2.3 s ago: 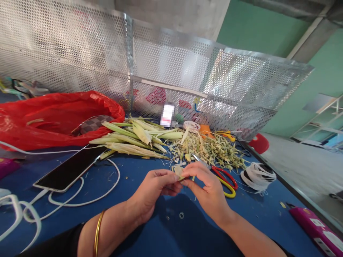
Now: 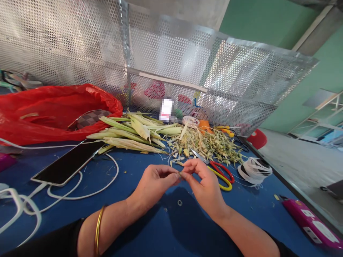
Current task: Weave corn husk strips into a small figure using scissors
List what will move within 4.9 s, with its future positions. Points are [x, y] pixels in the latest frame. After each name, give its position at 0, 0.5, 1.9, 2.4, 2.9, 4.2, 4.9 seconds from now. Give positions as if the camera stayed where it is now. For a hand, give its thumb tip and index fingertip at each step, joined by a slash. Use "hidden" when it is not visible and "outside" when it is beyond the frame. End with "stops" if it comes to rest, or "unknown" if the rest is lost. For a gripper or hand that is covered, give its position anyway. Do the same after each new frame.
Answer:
small folded corn husk piece: [180, 173] [180, 173] [184, 179] [187, 184] [187, 186] [189, 186] [238, 195]
roll of white string: [255, 171] [255, 171] [255, 171] [255, 171] [261, 165] [261, 175] [270, 180]
left hand: [181, 175]/[183, 180] [180, 174]/[181, 182] [186, 177]/[181, 184] [190, 184]/[183, 190] [191, 185]/[184, 190] [193, 188]/[185, 191] [239, 197]/[244, 207]
right hand: [184, 174]/[184, 168] [180, 174]/[179, 174] [183, 179]/[181, 178] [229, 167]/[229, 165] [235, 164]/[231, 163] [265, 185]/[255, 178] [239, 227]/[228, 211]

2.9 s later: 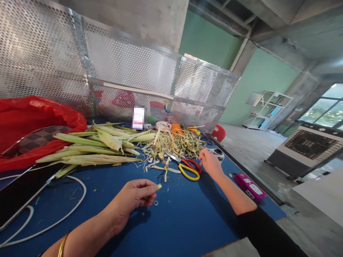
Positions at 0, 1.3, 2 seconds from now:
small folded corn husk piece: [159, 186] [160, 186] [202, 183]
roll of white string: [217, 155] [215, 162] [215, 165]
left hand: [162, 185]/[157, 191] [163, 186]/[158, 192] [202, 184]/[206, 191]
right hand: [202, 158]/[199, 158] [219, 170]/[213, 165] [203, 207]/[195, 198]

